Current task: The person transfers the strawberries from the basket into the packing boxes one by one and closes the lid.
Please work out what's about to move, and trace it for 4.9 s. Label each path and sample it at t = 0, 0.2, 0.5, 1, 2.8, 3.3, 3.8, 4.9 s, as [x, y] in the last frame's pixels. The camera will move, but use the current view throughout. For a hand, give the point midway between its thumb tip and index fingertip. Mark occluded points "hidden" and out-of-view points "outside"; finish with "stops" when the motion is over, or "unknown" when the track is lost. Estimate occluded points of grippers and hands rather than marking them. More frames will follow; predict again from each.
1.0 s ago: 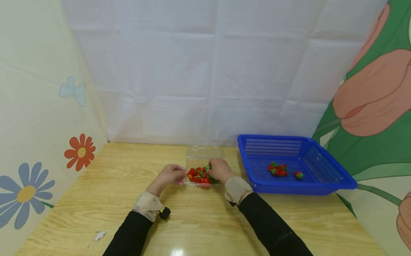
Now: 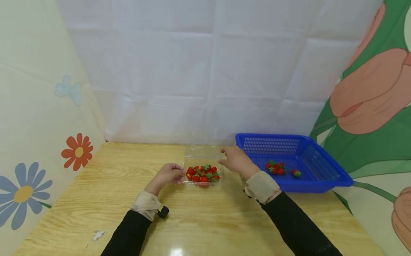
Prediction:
red strawberry with green top: [296, 174] [296, 174] [296, 174] [296, 174] hidden [296, 167] [280, 154] [211, 166]
right hand: [228, 157] [242, 154] [273, 151] [300, 161] unknown

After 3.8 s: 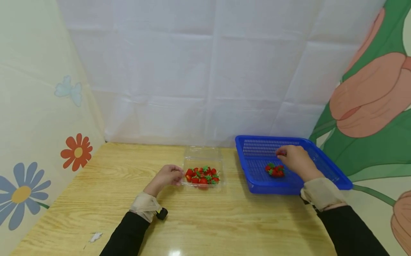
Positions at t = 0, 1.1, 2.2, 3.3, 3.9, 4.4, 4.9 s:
red strawberry with green top: [280, 156] [210, 168] [200, 175] hidden hidden hidden hidden
right hand: [285, 158] [217, 169] [209, 177] [230, 163] [274, 156] [282, 166] [281, 173]

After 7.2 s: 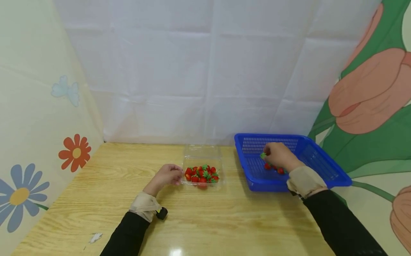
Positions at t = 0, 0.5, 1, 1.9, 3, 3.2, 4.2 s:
red strawberry with green top: [264, 156] [238, 152] [217, 164] [214, 178] stops
right hand: [272, 157] [246, 155] [227, 169] [225, 179] [223, 175] [229, 165] [287, 162]

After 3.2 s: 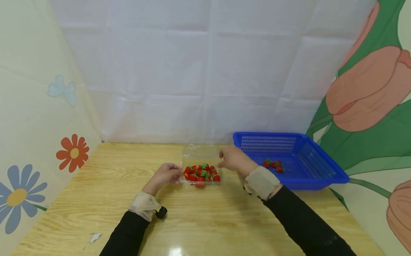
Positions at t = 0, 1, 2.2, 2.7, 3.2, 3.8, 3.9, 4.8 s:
red strawberry with green top: [279, 169] [279, 169] hidden hidden hidden [278, 156] [273, 153] [218, 163]
right hand: [228, 163] [285, 160] unknown

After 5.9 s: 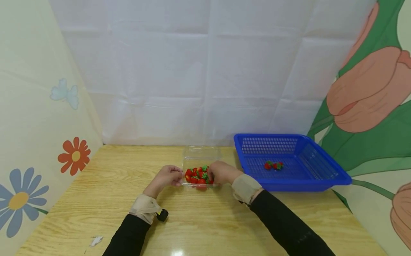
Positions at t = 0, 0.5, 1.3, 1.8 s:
right hand: [222, 185] [221, 185] [226, 175] [258, 152]

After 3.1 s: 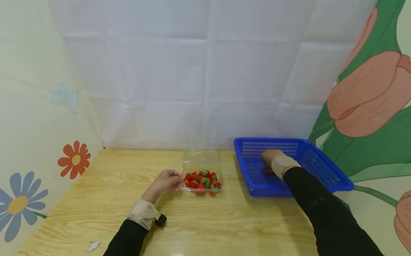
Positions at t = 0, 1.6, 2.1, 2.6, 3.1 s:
red strawberry with green top: [268, 171] hidden hidden [263, 161] [242, 152]

